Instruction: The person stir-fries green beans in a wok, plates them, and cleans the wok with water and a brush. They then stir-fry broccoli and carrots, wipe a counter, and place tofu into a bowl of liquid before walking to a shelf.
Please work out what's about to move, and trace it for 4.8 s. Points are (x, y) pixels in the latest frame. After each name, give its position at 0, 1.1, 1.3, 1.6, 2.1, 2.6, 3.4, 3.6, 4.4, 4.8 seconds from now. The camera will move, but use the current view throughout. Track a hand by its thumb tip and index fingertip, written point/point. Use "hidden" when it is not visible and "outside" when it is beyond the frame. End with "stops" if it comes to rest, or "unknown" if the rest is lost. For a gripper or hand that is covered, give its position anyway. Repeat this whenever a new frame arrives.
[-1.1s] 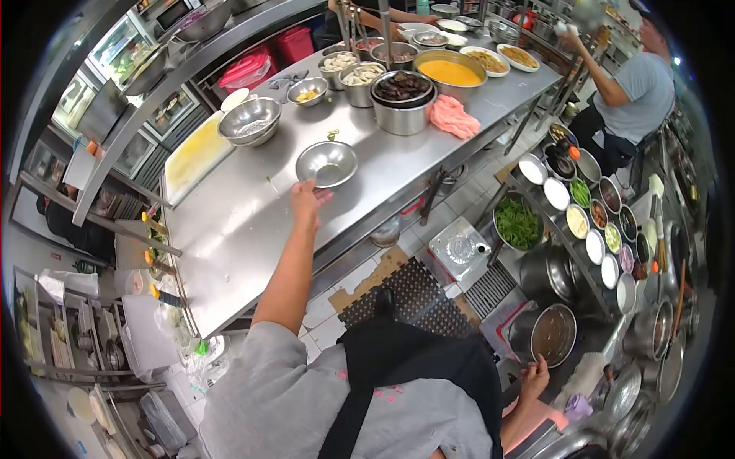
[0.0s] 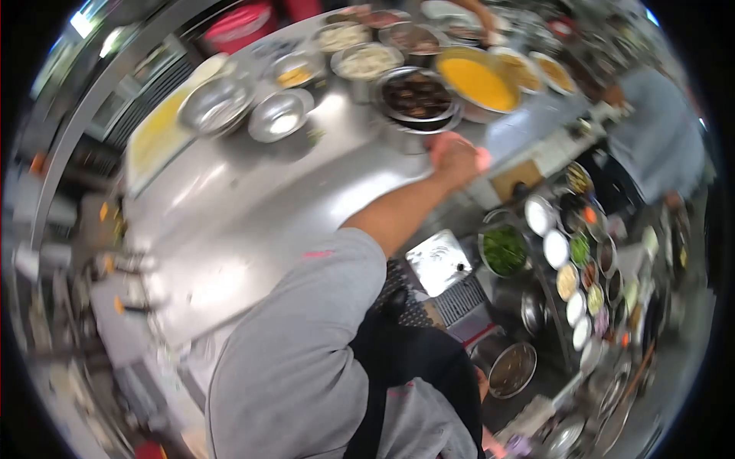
pink wiping cloth: (462, 151) (331, 197) (277, 175) (150, 298) (162, 321) (246, 254) (459, 149) stops
small steel tofu bowl: (295, 72) (295, 72) (295, 72) (295, 72) (295, 72) (295, 72) (295, 72) (295, 72) (268, 87) (390, 264)
left hand: (468, 169)/(463, 164) (310, 202)/(311, 189) (270, 191)/(264, 175) (153, 294)/(144, 289) (170, 325)/(159, 319) (227, 267)/(221, 245) (274, 83)/(271, 79) (273, 90)/(269, 85) (242, 103)/(238, 108) (359, 258)/(351, 259)
right hand: (472, 376)/(472, 365) (461, 305)/(459, 295) (455, 322)/(453, 312) (445, 316)/(441, 306) (433, 293)/(428, 283) (420, 296)/(424, 273) (470, 161)/(477, 150) (473, 164)/(474, 155) (477, 249)/(476, 240) (399, 314)/(404, 300)

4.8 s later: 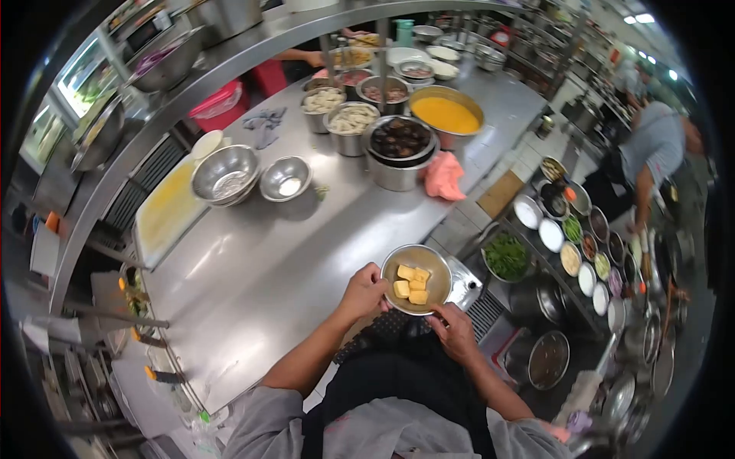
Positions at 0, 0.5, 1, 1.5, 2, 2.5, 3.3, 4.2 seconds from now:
small steel tofu bowl: (415, 280) (573, 345) (630, 392) (627, 342) (401, 298) (283, 184) hidden hidden
left hand: (387, 280)/(381, 282) (495, 322)/(492, 323) (433, 349)/(429, 352) (383, 367)/(377, 366) (347, 433)/(343, 428) outside/(338, 458) (324, 401)/(318, 397) (367, 430)/(364, 430)
right hand: (433, 319)/(435, 305) (565, 377)/(568, 372) (629, 404)/(626, 402) (623, 375)/(620, 373) (431, 308)/(431, 307) (304, 209)/(302, 189) (277, 221)/(270, 203) (251, 355)/(250, 334)

